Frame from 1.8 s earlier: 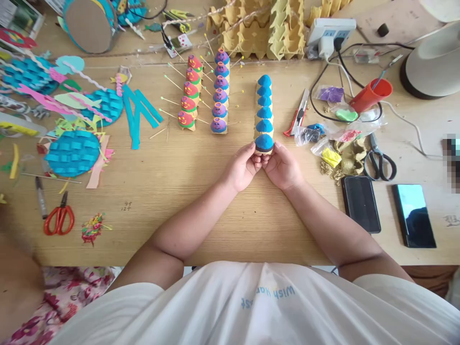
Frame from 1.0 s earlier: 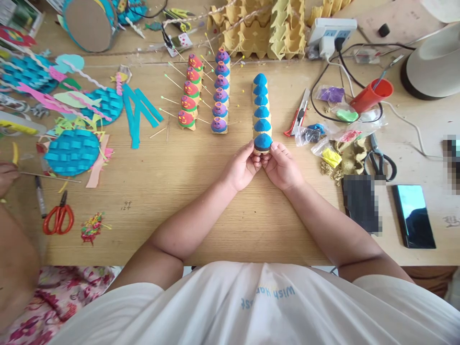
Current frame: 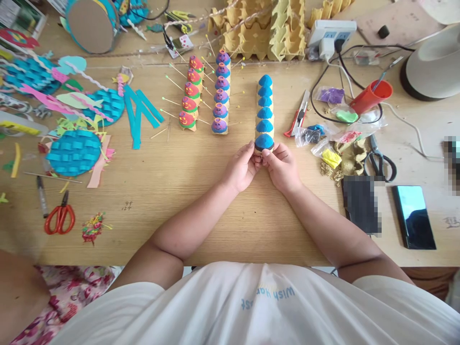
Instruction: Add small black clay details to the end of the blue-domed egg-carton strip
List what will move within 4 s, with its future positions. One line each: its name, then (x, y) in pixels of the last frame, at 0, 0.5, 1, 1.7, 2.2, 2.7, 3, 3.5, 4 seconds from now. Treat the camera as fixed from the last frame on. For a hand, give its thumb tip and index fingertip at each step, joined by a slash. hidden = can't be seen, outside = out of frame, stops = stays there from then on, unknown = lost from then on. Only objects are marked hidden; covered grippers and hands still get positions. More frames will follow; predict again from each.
blue-domed egg-carton strip: (265, 113) (265, 112) (265, 116) (264, 119) (257, 120) stops
small bag of black clay: (308, 137) (308, 137) (308, 137) (308, 137) (307, 138) (275, 146) (269, 154) (271, 157) (273, 152)
left hand: (254, 136)/(258, 150) (269, 153)/(257, 133) (261, 163)/(264, 141) (266, 163)/(268, 144) (255, 164)/(263, 142) (264, 152)/(263, 142) (262, 152)/(259, 149) (261, 151)/(258, 153) (263, 155)/(264, 152)
right hand: (264, 149)/(268, 154) (272, 145)/(269, 154) (284, 142)/(277, 137) (280, 144)/(274, 138) (307, 148)/(307, 132) (271, 151)/(275, 142) (265, 158)/(265, 152) (266, 158)/(270, 160) (271, 161)/(272, 150)

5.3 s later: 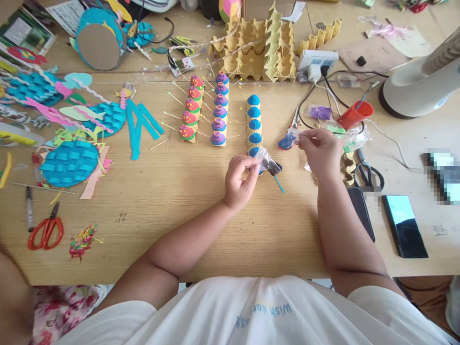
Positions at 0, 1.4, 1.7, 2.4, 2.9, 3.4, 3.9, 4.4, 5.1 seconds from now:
small bag of black clay: (270, 164) (268, 163) (264, 159) (273, 155) (276, 159) (273, 162) (269, 163) (275, 155) (268, 158)
small bag of blue clay: (288, 140) hidden (310, 141) stops
left hand: (258, 165)/(259, 164) (257, 165)/(258, 162) (254, 163)/(255, 159) (258, 166)/(259, 166) (263, 165)/(264, 161) (267, 169)/(265, 163) (260, 165)/(260, 163) (248, 159)/(242, 150) (259, 165)/(245, 149)

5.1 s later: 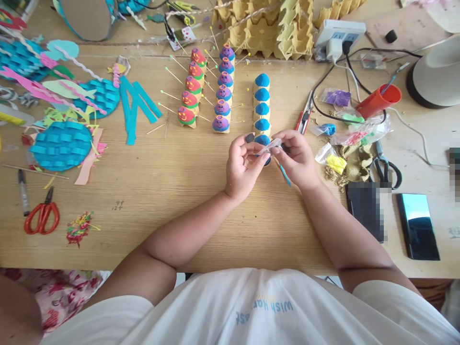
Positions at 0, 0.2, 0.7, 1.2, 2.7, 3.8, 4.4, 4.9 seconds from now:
small bag of black clay: (277, 147) (274, 150) (275, 152) (277, 154) (306, 138) stops
small piece of black clay: (249, 138) (251, 140) (253, 142) (253, 144) (273, 151) (264, 157) (267, 155) (268, 155)
left hand: (266, 155)/(251, 136) (265, 155)/(255, 138) (267, 156)/(255, 140) (268, 157)/(257, 141) (236, 153)/(270, 158) (271, 159)/(270, 155) (266, 157)/(275, 148) (271, 161)/(277, 151)
right hand: (270, 152)/(272, 141) (268, 155)/(266, 152) (275, 147)/(275, 149) (276, 147)/(278, 150) (270, 154)/(267, 152) (279, 146)/(268, 164) (270, 154)/(267, 163) (269, 153)/(274, 158)

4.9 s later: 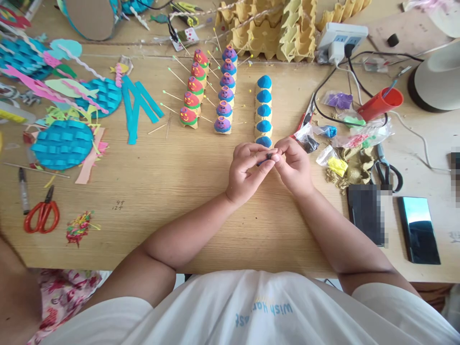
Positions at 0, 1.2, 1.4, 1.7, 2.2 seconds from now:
left hand: (272, 162)/(279, 153) (253, 161)/(276, 159) (251, 159)/(275, 157) (252, 158)/(272, 161) (252, 156)/(272, 160)
right hand: (271, 155)/(275, 159) (261, 163)/(275, 126) (272, 154)/(281, 123) (264, 160)/(278, 120) (274, 151)/(270, 149)

